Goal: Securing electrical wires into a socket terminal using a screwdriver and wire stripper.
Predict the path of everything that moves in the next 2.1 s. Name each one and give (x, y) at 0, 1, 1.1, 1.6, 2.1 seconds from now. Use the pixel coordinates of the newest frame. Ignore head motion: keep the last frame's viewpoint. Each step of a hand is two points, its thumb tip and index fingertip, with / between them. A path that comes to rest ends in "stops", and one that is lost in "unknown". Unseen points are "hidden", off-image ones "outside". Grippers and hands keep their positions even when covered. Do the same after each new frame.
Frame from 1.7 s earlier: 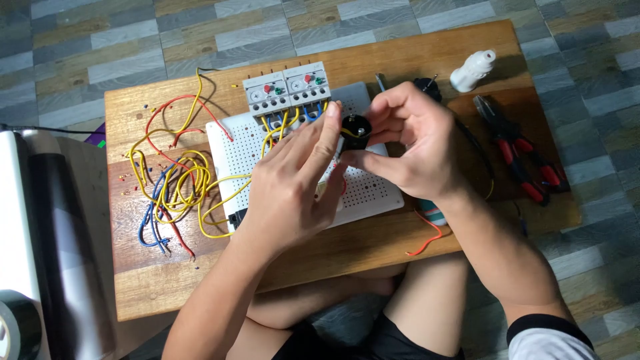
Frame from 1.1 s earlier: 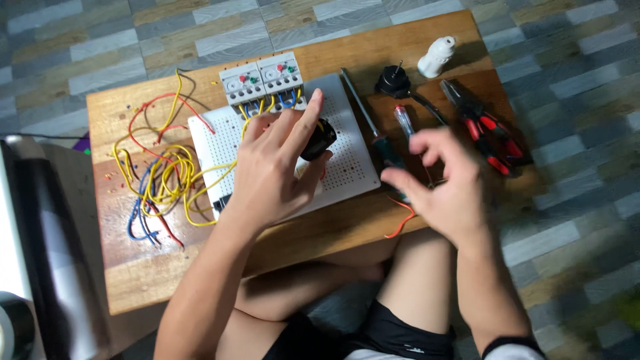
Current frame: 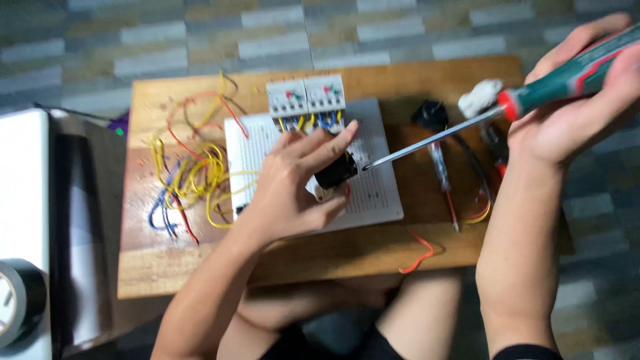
large screwdriver with green and red handle: (508, 105) (497, 103) (496, 102) (494, 103) (463, 118)
left hand: (341, 191)/(358, 124) (342, 186)/(363, 128) (341, 187)/(361, 127) (344, 179)/(363, 128) (341, 177)/(362, 123)
right hand: (639, 63)/(606, 35) (603, 78)/(584, 37) (601, 76)/(582, 39) (602, 76)/(574, 46) (579, 60)/(550, 53)

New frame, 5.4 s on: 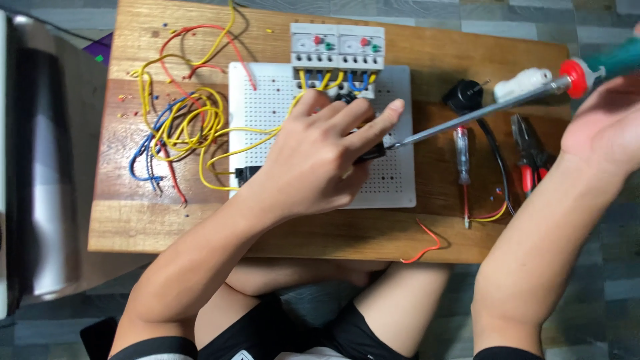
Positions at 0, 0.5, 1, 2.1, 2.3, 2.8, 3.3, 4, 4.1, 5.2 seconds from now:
large screwdriver with green and red handle: hidden (582, 76) (572, 75) (555, 75) (552, 66) (552, 79) (545, 68) (550, 55) (547, 66) (542, 53)
round black socket with yellow wire: (369, 151) (370, 150) (375, 145) (378, 142) (378, 141) (379, 141) (379, 141) (375, 143) (375, 147) (371, 143)
left hand: (361, 158)/(398, 100) (360, 160)/(395, 100) (370, 157)/(404, 96) (373, 156)/(408, 92) (374, 155)/(410, 93) (374, 155)/(411, 92) (371, 156)/(408, 94) (372, 154)/(411, 97) (372, 154)/(409, 97) (370, 152)/(406, 100)

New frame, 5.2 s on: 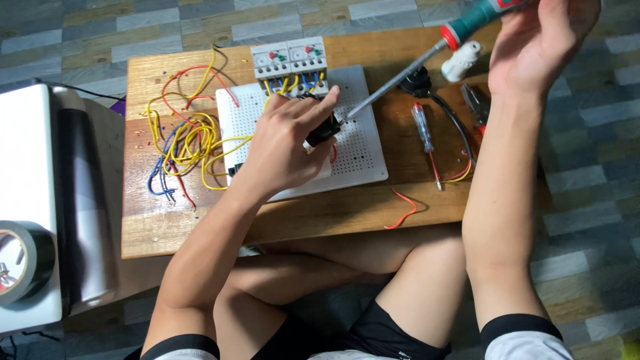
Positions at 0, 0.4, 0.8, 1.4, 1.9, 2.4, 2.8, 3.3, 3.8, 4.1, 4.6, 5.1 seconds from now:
large screwdriver with green and red handle: (448, 38) (448, 37) (442, 42) (440, 53) (447, 55) (448, 57) (448, 49) (451, 58) (449, 58) (444, 54) (447, 55) (451, 60)
right hand: outside outside outside outside (561, 10)/outside (551, 12)/outside (570, 13)/outside (570, 18)/outside (567, 10)/outside (558, 9)/outside (571, 12)/outside (572, 12)/(559, 1)

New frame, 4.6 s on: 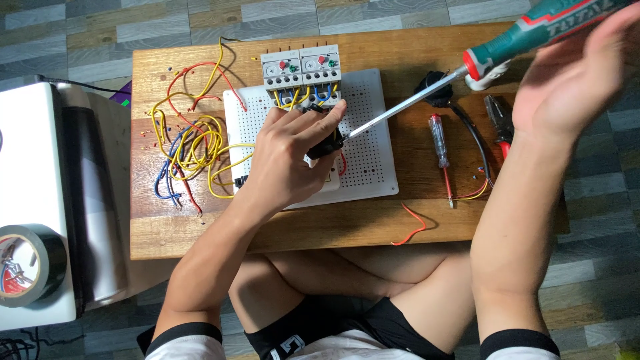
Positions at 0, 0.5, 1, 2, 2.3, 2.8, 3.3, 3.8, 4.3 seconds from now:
large screwdriver with green and red handle: (472, 65) (475, 69) (475, 70) (475, 76) (476, 77) (474, 69) stops
right hand: (620, 29)/(611, 4) (622, 28)/(607, 11) (624, 31)/(613, 1) (626, 44)/outside (620, 44)/(597, 12) (603, 36)/(601, 5) (602, 35)/(598, 11) (612, 40)/(603, 6) (605, 32)/(602, 8)

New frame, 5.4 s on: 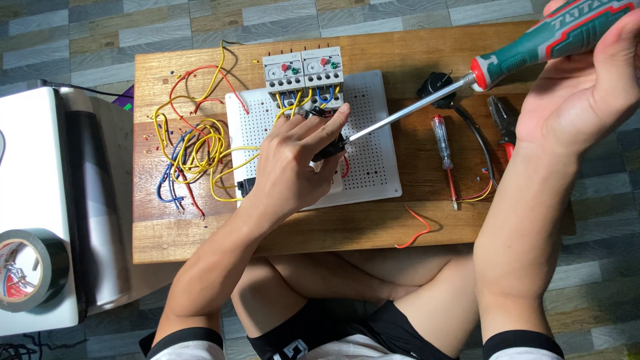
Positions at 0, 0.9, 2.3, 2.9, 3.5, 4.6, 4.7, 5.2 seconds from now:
large screwdriver with green and red handle: (479, 74) (452, 112) (399, 143) stops
round black socket with yellow wire: (330, 147) (332, 141) (332, 139) (349, 124) (370, 147) (344, 149) stops
left hand: (332, 153)/(348, 106) (348, 152)/(347, 106) (353, 154)/(334, 118) (338, 142)/(346, 109) (338, 144)/(344, 134) (331, 138)/(340, 125) (327, 140)/(338, 126) (309, 142)/(309, 144)
right hand: (630, 34)/(608, 8) (490, 21)/(491, 3) (361, 126)/(361, 112) (349, 143)/(356, 89) (371, 161)/(364, 77) unknown

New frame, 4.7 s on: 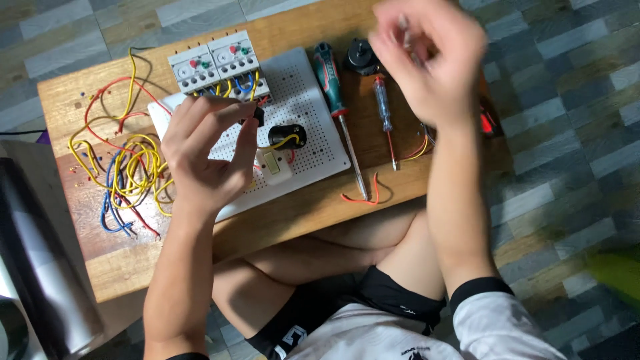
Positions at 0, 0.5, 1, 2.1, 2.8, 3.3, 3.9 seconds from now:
short red wire: (135, 212) (135, 212) (135, 212) (135, 212) (136, 230) (138, 243) (166, 252)
left hand: (251, 126)/(254, 109) (222, 133)/(225, 136) (263, 305)/(261, 307) (219, 308)/(222, 303) (144, 259)/(118, 256) (111, 283)/(80, 285) (123, 294)/(99, 283)
right hand: (377, 39)/(384, 38) (409, 231)/(407, 227) (336, 231)/(338, 219) (312, 228)/(312, 218) (306, 239)/(303, 227) (305, 238)/(304, 226) (304, 274)/(299, 279)

